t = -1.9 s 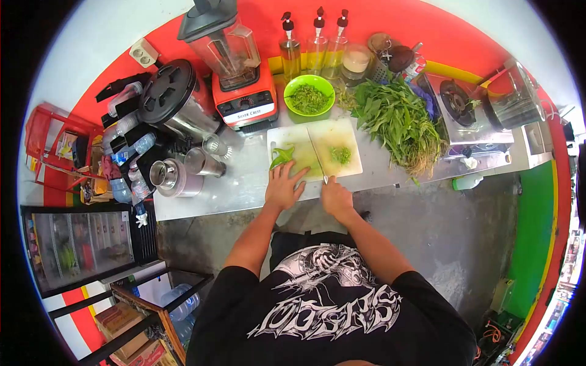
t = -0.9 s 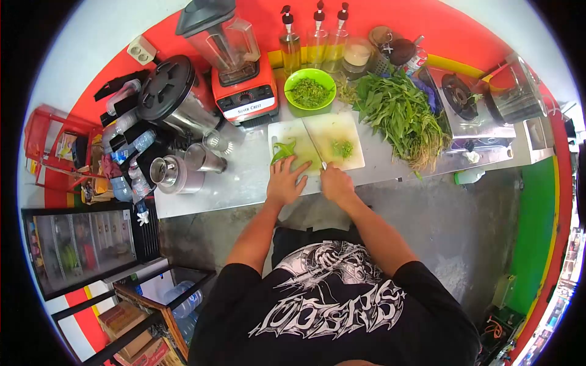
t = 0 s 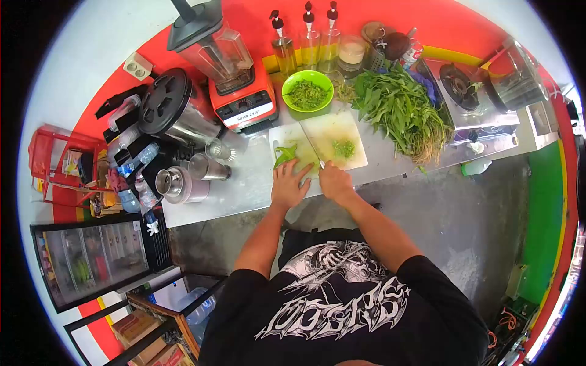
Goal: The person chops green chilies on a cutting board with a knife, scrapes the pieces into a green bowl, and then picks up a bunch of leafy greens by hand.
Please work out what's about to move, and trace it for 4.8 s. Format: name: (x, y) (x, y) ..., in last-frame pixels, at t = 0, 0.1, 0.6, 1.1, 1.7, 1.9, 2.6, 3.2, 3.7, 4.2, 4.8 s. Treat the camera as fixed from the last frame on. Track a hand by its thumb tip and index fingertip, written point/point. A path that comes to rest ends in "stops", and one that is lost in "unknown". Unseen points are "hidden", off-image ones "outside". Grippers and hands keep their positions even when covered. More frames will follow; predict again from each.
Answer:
right hand: (320, 170)/(330, 168) (322, 175)/(332, 174) (322, 176)/(332, 176) (321, 176)/(331, 175) (320, 175)/(330, 173) (321, 180)/(331, 180) (321, 181)/(330, 181) (316, 176)/(326, 175) (314, 175)/(324, 173) (314, 174)/(323, 169) (315, 177)/(326, 177)

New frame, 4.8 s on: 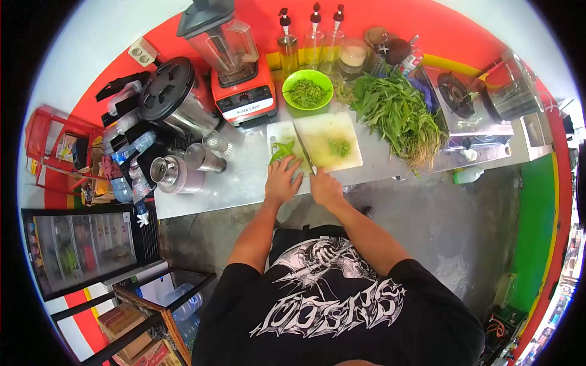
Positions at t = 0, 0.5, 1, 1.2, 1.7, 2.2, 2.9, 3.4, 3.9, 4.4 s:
kitchen knife: (305, 152) (335, 145) (326, 149) (311, 158) (338, 148) (339, 149) (338, 146) (330, 153) (331, 145) (331, 155)
green chili: (284, 147) (284, 147) (284, 147) (284, 148) (283, 147) (314, 157) stops
left hand: (301, 173)/(301, 157) (317, 159)/(315, 156) (306, 157)/(301, 149) (278, 156)/(276, 145) (273, 146)/(274, 140) (309, 158)/(305, 148) (308, 157)/(305, 155) stops
right hand: (311, 174)/(321, 175) (335, 163)/(344, 164) (330, 168)/(337, 165) (321, 178)/(327, 173) (342, 167)/(350, 166) (345, 168)/(352, 171) (344, 167)/(350, 165) (337, 174)/(345, 171) (336, 168)/(345, 165) (343, 177)/(350, 172)

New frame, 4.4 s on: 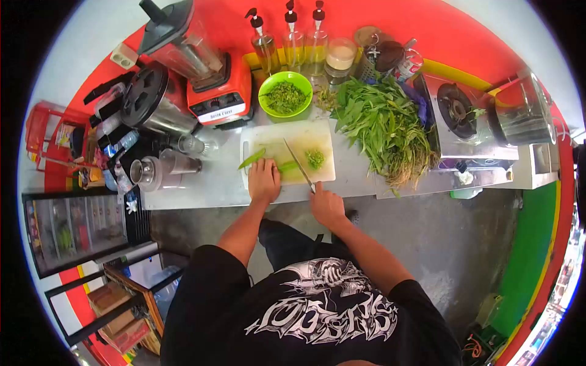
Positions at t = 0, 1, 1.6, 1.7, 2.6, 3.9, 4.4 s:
kitchen knife: (300, 167) (303, 164) (301, 162) (300, 157) (296, 156) (292, 160) (292, 161)
left hand: (276, 166)/(274, 164) (276, 167)/(273, 163) (277, 179)/(292, 170) (279, 178)/(293, 169) (277, 177)/(285, 170) stops
right hand: (311, 193)/(320, 187) (305, 191)/(316, 188) (301, 191)/(311, 189) (302, 184)/(313, 182) (300, 186)/(308, 184) stops

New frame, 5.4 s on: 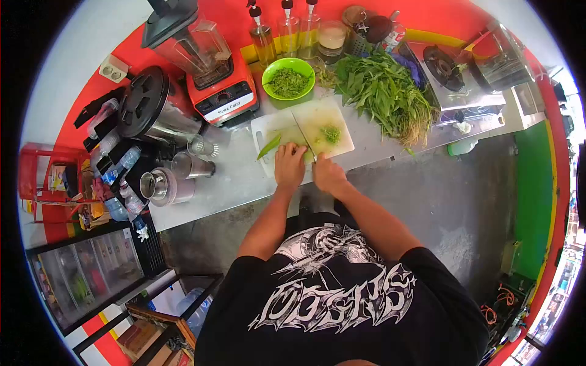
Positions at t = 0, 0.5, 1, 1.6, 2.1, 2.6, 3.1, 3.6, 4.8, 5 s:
kitchen knife: (307, 140) (306, 142) (307, 148) (306, 145) (307, 145) (331, 133) (316, 142) (311, 134) (308, 139) (306, 134)
green chili: (306, 153) (306, 154) (304, 155) (297, 153) (297, 162) (301, 149) (302, 147) (301, 146) stops
left hand: (299, 154)/(305, 147) (300, 153)/(305, 147) (299, 155)/(305, 148) (288, 161)/(290, 151) (285, 168)/(286, 157) (287, 164)/(297, 149) (287, 167)/(292, 154) stops
right hand: (313, 163)/(323, 160) (312, 165)/(322, 162) (313, 170)/(324, 167) (316, 167)/(325, 164) (316, 168)/(326, 164) (336, 156)/(345, 153) (324, 164)/(334, 161) (325, 152)/(331, 149) (318, 162)/(327, 160) (314, 154)/(323, 152)

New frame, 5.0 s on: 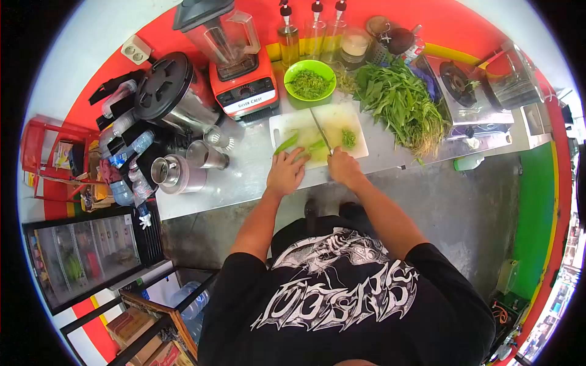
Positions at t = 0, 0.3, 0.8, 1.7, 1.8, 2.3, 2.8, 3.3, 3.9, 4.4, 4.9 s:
kitchen knife: (323, 136) (323, 140) (322, 139) (319, 138) (320, 142) (320, 145) (319, 145) (316, 145) (346, 139) (317, 145) (313, 141)
right hand: (329, 156)/(338, 155) (330, 162)/(339, 161) (327, 160)/(337, 159) (330, 160)/(336, 157) (330, 165)/(336, 163) (327, 167)/(336, 166) (326, 168)/(334, 167) (324, 167)/(333, 166) (341, 162)/(351, 162) (321, 168)/(330, 163) (318, 162)/(327, 161)

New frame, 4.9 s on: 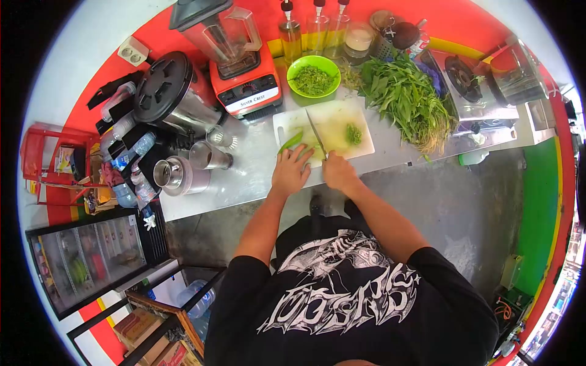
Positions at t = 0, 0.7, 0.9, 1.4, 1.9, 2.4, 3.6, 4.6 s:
kitchen knife: (319, 139) (314, 137) (313, 140) (311, 136) (310, 138) (344, 135) (329, 138) (327, 138)
left hand: (308, 164)/(313, 148) (309, 164)/(312, 148) (308, 164)/(312, 148) (308, 164)/(310, 149) (308, 165)/(311, 149) (320, 148)/(320, 146) (326, 154)/(327, 148) (325, 151)/(327, 145)
right hand: (323, 161)/(332, 159) (324, 160)/(331, 157) (325, 164)/(331, 160) (320, 158)/(329, 156) (319, 160)/(329, 155) (350, 156)/(358, 154) (339, 162)/(347, 159) (340, 161)/(345, 155)

